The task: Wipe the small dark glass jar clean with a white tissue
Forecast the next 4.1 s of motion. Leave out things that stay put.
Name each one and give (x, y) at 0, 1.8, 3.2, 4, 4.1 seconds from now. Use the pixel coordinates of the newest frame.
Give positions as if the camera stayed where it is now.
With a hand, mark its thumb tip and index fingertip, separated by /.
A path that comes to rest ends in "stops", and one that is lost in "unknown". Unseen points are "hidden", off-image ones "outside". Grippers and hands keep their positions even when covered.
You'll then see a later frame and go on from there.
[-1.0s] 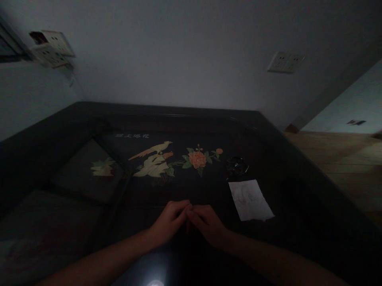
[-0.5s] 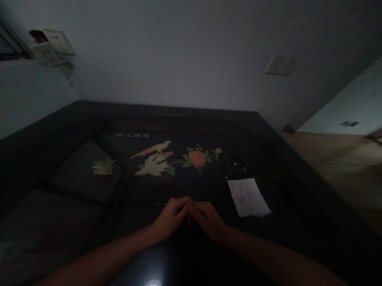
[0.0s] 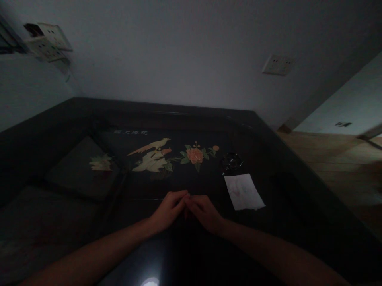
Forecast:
small dark glass jar: (232, 161) (232, 161) (229, 159) (165, 154) (155, 154)
left hand: (192, 195)/(186, 209) (201, 206)/(190, 220) (235, 169)/(229, 150) (171, 162)/(162, 144) (161, 161)/(151, 141)
right hand: (186, 199)/(187, 217) (312, 197)/(317, 203) (242, 185)/(243, 176) stops

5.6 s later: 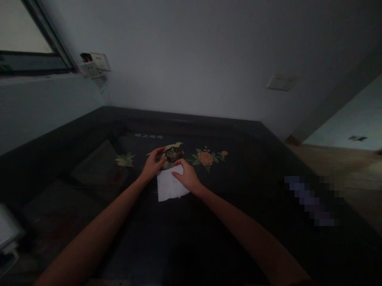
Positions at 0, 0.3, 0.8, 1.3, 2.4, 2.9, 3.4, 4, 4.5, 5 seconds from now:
left hand: (167, 157)/(166, 149) (167, 157)/(166, 151) (164, 157)/(164, 152) (172, 154)/(172, 152) (223, 209)/(220, 221) stops
right hand: (174, 173)/(173, 165) (173, 191)/(167, 183) (164, 193)/(162, 180) (188, 190)/(186, 188) (214, 194)/(220, 205) stops

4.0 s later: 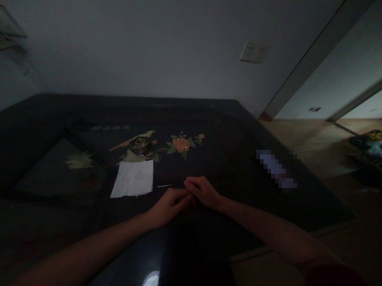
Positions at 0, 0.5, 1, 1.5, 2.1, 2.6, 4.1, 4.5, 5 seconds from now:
small dark glass jar: (141, 146) (141, 146) (141, 146) (141, 146) (142, 146) (143, 146) (179, 151) (184, 153) (185, 152)
white tissue: (134, 179) (134, 179) (134, 179) (134, 179) (134, 179) (134, 179) (171, 195) (175, 196) (178, 193)
left hand: (193, 197)/(193, 208) (193, 196)/(192, 209) (192, 197)/(193, 208) (191, 199)/(192, 209) (142, 146)/(150, 149) (135, 148)/(131, 138) (176, 156)/(170, 141) (173, 161)/(172, 146) (173, 187)/(167, 178)
right hand: (184, 183)/(192, 193) (184, 182)/(192, 192) (184, 183)/(192, 193) (182, 184)/(191, 193) (183, 173)/(183, 180) (157, 156)/(157, 143) (178, 158)/(180, 142) (182, 164)/(187, 142) (180, 161)/(188, 143)

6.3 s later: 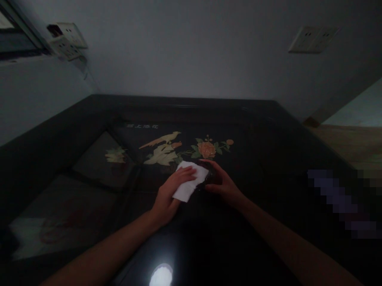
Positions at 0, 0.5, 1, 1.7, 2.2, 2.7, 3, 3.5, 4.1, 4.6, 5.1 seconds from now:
white tissue: (190, 180) (194, 187) (196, 190) (201, 197) (199, 189) (204, 189) (201, 184) (200, 183) (203, 186) (202, 190) (203, 192)
left hand: (185, 189)/(196, 176) (192, 201)/(205, 187) (195, 205)/(207, 191) (195, 213)/(209, 194) (203, 207)/(204, 190) (199, 209)/(210, 197) (197, 204)/(209, 194) (201, 204)/(209, 191) (201, 212)/(212, 195) (203, 212)/(210, 196) (204, 215)/(211, 197)
right hand: (204, 189)/(201, 162) (211, 184)/(200, 166) (210, 184)/(199, 167) (217, 174)/(200, 169) (213, 179)/(198, 171) (218, 170)/(202, 170) (212, 175)/(203, 166) (217, 166)/(202, 163) (214, 168)/(200, 168) stops

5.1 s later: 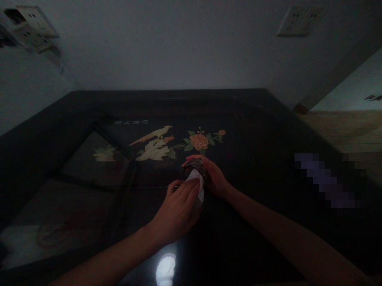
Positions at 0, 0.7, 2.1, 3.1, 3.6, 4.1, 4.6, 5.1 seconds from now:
small dark glass jar: (196, 169) (194, 168) (205, 163) stops
white tissue: (196, 183) (193, 180) (207, 173) (202, 173) (213, 178) (199, 172) (214, 183) (201, 172)
left hand: (197, 204)/(203, 186) (190, 197)/(200, 181) (210, 187)/(210, 178) (201, 189)/(207, 179) (216, 197)/(219, 177) (200, 186)/(205, 177) (220, 202)/(221, 179) (200, 188)/(210, 174)
right hand: (203, 158)/(189, 159) (202, 159)/(189, 160) (213, 148)/(198, 155) (212, 150)/(197, 155) (215, 149)/(200, 153) stops

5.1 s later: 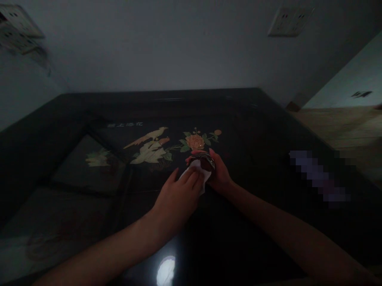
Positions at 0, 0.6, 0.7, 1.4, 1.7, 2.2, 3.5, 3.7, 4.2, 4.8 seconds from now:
white tissue: (197, 173) (206, 178) (210, 182) (199, 172) (208, 177) (206, 177) (203, 173) (198, 170) (212, 183) (199, 171)
left hand: (197, 190)/(207, 175) (213, 205)/(213, 177) (218, 205)/(215, 175) (196, 195)/(207, 172) (214, 209)/(213, 176) (206, 196)/(212, 176) (208, 194)/(209, 178) (199, 188)/(206, 176) (219, 199)/(218, 177) (210, 195)/(207, 179)

